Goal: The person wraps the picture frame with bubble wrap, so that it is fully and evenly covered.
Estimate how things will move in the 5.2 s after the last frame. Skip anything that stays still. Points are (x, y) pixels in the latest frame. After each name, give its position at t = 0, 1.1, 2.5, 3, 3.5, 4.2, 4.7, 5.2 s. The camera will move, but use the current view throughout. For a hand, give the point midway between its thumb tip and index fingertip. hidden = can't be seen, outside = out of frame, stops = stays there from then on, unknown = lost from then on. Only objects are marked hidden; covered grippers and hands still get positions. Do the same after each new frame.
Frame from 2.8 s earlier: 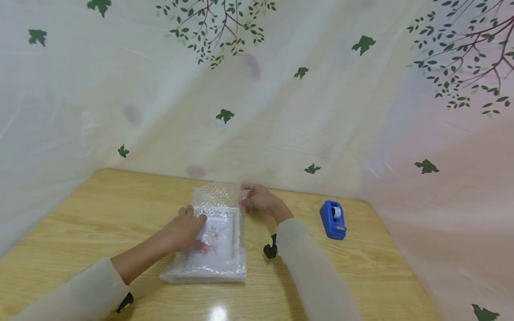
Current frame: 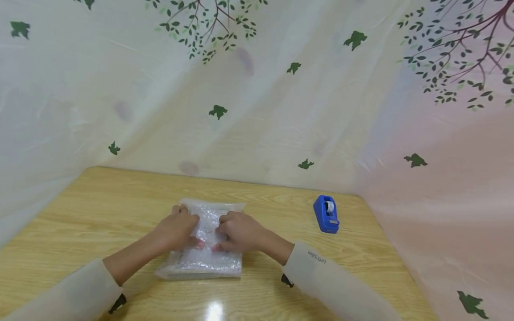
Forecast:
left hand: (198, 238) (206, 221) (209, 227) stops
right hand: (220, 244) (215, 241) (222, 242) (226, 231) (225, 231) (226, 230) (229, 229) (256, 213)

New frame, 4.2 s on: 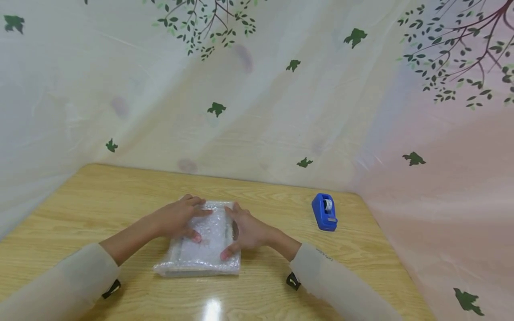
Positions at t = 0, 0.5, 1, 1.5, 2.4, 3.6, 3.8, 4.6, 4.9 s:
right hand: (224, 229) (227, 227) (254, 212) (295, 201) (339, 205) (333, 217) (334, 216) (337, 216) (339, 217)

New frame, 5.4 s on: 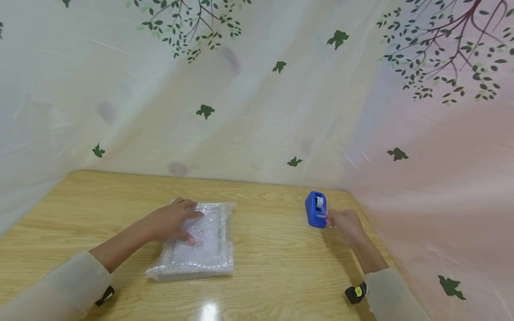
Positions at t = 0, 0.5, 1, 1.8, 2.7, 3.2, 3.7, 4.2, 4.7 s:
piece of clear tape: hidden (324, 219) (322, 220) (322, 223) (321, 224) (316, 225) (288, 222) (262, 218) (243, 217)
right hand: (329, 219) (326, 218) (323, 223) (326, 227) (326, 228) (315, 227) (292, 227) (264, 225) (243, 219)

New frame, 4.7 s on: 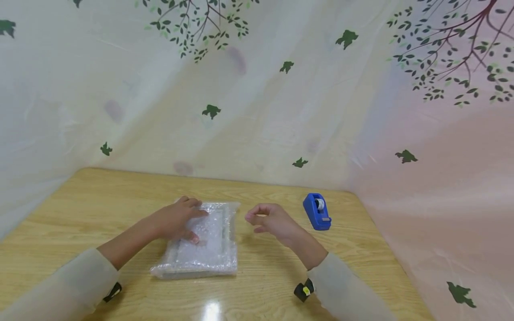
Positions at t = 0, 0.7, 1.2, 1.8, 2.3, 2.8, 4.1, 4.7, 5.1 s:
piece of clear tape: (247, 217) (223, 215) (212, 222) (207, 231) (203, 239) (202, 239) (204, 237) stops
right hand: (247, 219) (224, 215) (215, 225) (210, 237) (204, 244) (202, 245) (202, 243) (206, 238) (208, 239)

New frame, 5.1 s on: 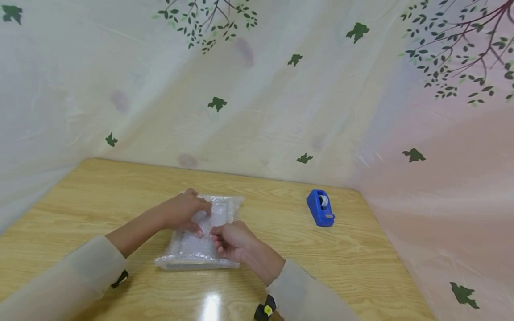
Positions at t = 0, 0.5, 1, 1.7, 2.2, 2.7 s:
right hand: (211, 232) (210, 236) (208, 243) (221, 230) (214, 238) (214, 240)

